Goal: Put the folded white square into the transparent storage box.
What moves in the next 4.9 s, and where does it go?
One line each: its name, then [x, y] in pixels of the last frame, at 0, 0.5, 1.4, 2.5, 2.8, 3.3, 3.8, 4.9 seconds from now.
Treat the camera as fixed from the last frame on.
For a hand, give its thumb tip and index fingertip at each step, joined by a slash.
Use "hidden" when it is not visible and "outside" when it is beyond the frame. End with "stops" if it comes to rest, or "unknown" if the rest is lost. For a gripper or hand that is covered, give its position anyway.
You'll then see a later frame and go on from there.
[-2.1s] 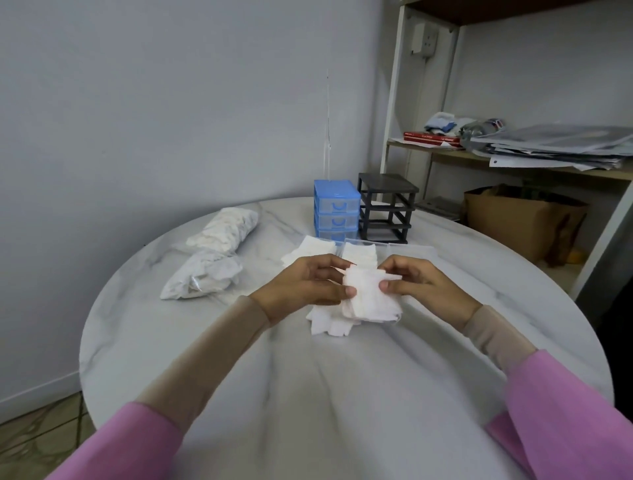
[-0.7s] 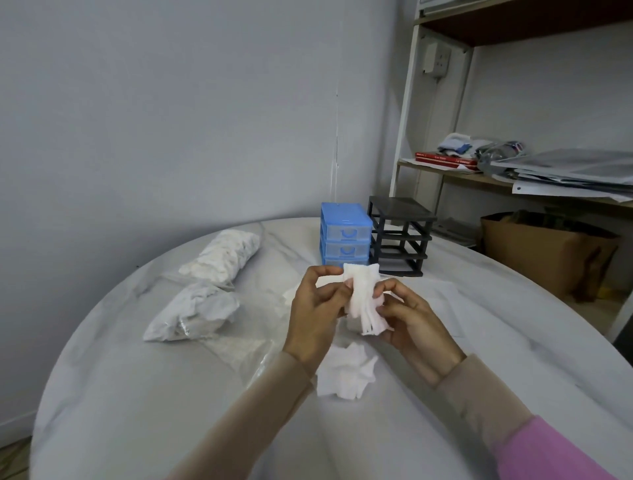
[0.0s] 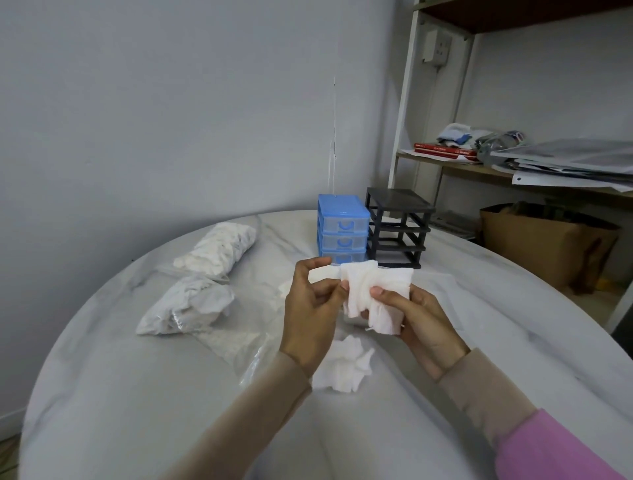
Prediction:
left hand: [345, 282]/[337, 261] [340, 280]/[330, 268] [359, 283]/[355, 292] [340, 267]/[355, 265] [355, 279]/[367, 285] [347, 286]/[359, 280] [353, 286]/[362, 281] [351, 277]/[353, 276]
right hand: [368, 289]/[362, 282] [372, 289]/[369, 282] [368, 292]/[358, 285] [361, 305]/[375, 282] [368, 301]/[373, 275] [376, 286]/[380, 273] [379, 286]/[392, 280] [387, 279]/[418, 282]

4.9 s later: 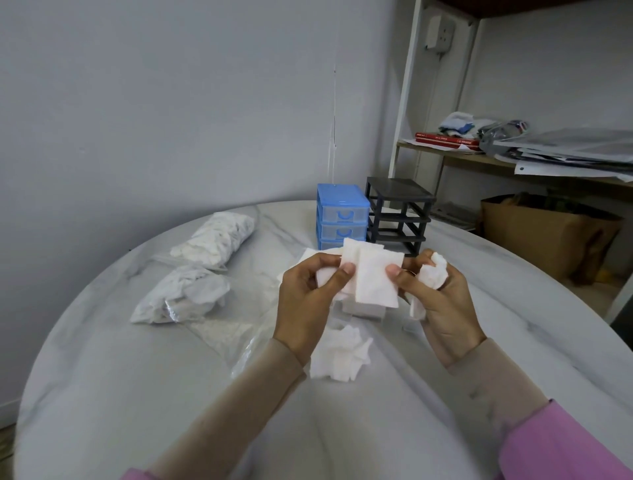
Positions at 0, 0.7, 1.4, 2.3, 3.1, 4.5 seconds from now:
stack of white cotton squares: [371, 275] [375, 278] [379, 278] [373, 281] [375, 278] [370, 289]
left hand: [350, 266]/[352, 265] [378, 291]/[369, 278] [362, 273]/[367, 268] [377, 284]/[365, 276] [349, 281]/[366, 272] [347, 260]/[370, 271]
right hand: [387, 267]/[419, 271] [388, 269]/[410, 275] [389, 268]/[416, 274] [379, 276]/[418, 276] [388, 275]/[422, 271] [374, 281]/[403, 277]

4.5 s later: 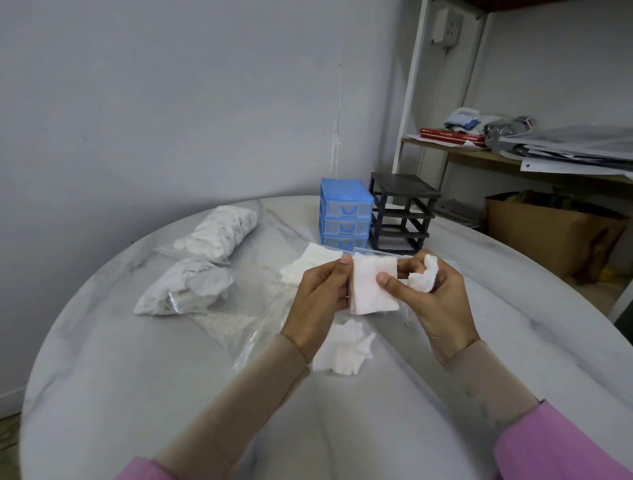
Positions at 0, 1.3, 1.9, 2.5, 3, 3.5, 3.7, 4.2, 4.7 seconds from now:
stack of white cotton squares: [374, 284] [371, 277] [367, 276] [367, 281] [366, 283] [367, 281] [349, 278] [369, 279] [368, 282]
left hand: [351, 254]/[374, 266] [342, 273]/[358, 264] [345, 284]/[351, 254] [335, 253]/[364, 250] [347, 261]/[368, 254] [341, 263]/[354, 246] [328, 263]/[338, 239] [347, 272]/[358, 258] [340, 278]/[365, 254]
right hand: [377, 276]/[407, 272] [381, 272]/[395, 265] [382, 269]/[377, 266] [379, 268]/[377, 278] [376, 271]/[373, 279] [385, 266]/[383, 276] [402, 264]/[398, 265] [381, 273]/[386, 273] [373, 277]/[374, 274]

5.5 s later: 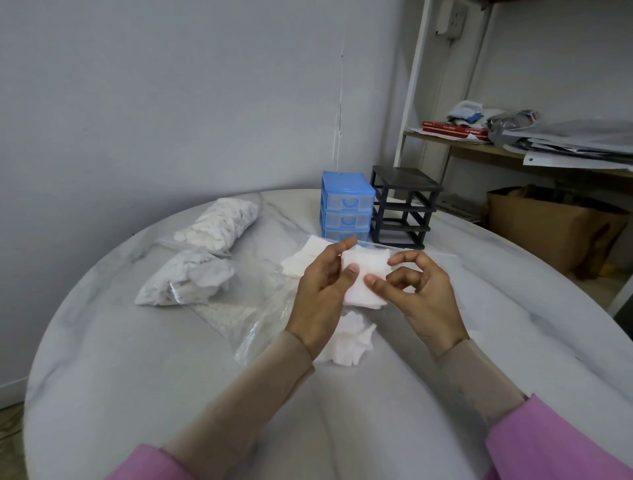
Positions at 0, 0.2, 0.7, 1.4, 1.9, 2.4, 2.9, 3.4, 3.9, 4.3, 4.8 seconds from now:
stack of white cotton squares: [366, 276] [360, 272] [398, 261] [448, 277] [449, 291] [452, 295] [449, 304] [458, 300] stops
smaller bunch of white cotton squares: [347, 338] [347, 338] [347, 338] [347, 338] [347, 338] [347, 338] [347, 338] [347, 338] [350, 348] [357, 334] [377, 285]
left hand: [356, 265]/[362, 238] [350, 257]/[354, 233] [384, 264]/[381, 252] [409, 268]/[426, 257] [420, 278]/[431, 274] [436, 279]/[433, 281] [435, 288]/[436, 291] [369, 272]/[381, 276] [349, 340]/[349, 315] [350, 316]/[351, 302] [354, 263]/[363, 265]
right hand: [364, 276]/[386, 265] [364, 272]/[373, 263] [404, 256]/[403, 245] [451, 263]/[447, 258] [452, 271]/[446, 266] [461, 273]/[445, 268] [453, 290]/[436, 289] [402, 289]/[386, 291] [348, 338]/[344, 316] [356, 318]/[353, 300] [376, 280]/[392, 254]

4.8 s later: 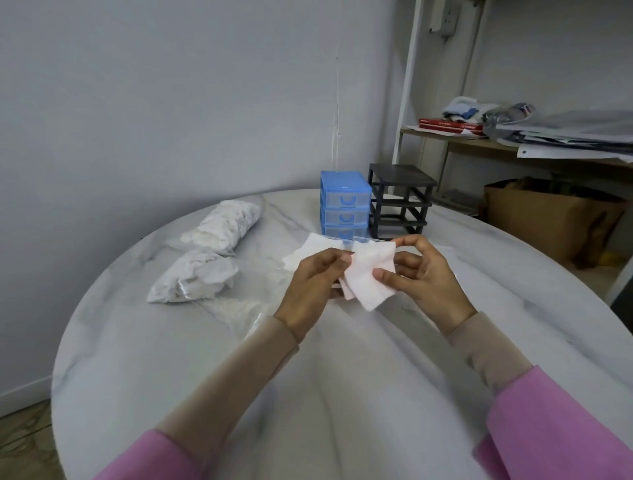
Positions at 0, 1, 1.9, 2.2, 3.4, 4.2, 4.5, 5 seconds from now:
smaller bunch of white cotton squares: [368, 273] [356, 281] [353, 267] [355, 272] [360, 282] [355, 273] [342, 276] [346, 274]
left hand: [350, 256]/[359, 258] [349, 267]/[355, 266] [334, 258]/[343, 241] [331, 271]/[342, 241] [349, 283]/[359, 258] [345, 278]/[360, 268] [340, 273]/[344, 244] [337, 264]/[345, 249]
right hand: [371, 272]/[386, 246] [358, 282]/[362, 262] [372, 271]/[374, 262] [373, 266]/[381, 257] [371, 271]/[373, 268] [376, 262]/[378, 261] [359, 280]/[357, 259] [357, 281]/[357, 258]

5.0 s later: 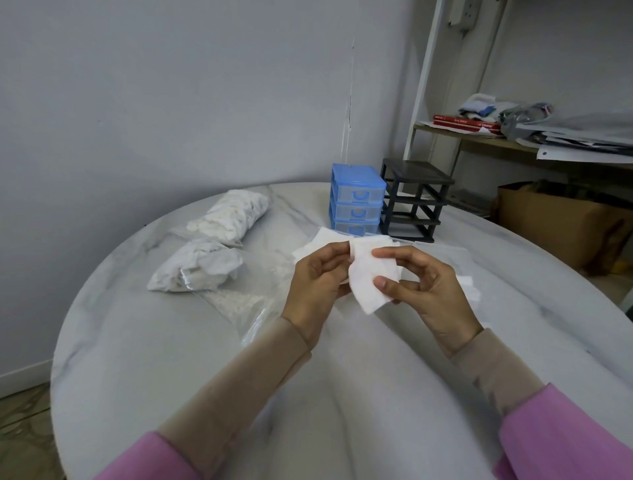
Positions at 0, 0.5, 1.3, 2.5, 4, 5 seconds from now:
smaller bunch of white cotton squares: [373, 273] [370, 277] [360, 265] [364, 263] [358, 270] [369, 272]
left hand: [352, 260]/[360, 245] [353, 243]/[367, 247] [331, 232]/[336, 241] [341, 257]/[359, 233] [354, 259]/[361, 242] [352, 270]/[371, 274]
right hand: [373, 279]/[374, 255] [371, 281]/[370, 256] [377, 276]/[387, 258] [379, 274]/[379, 247] [368, 277]/[370, 258] [370, 278]/[372, 257]

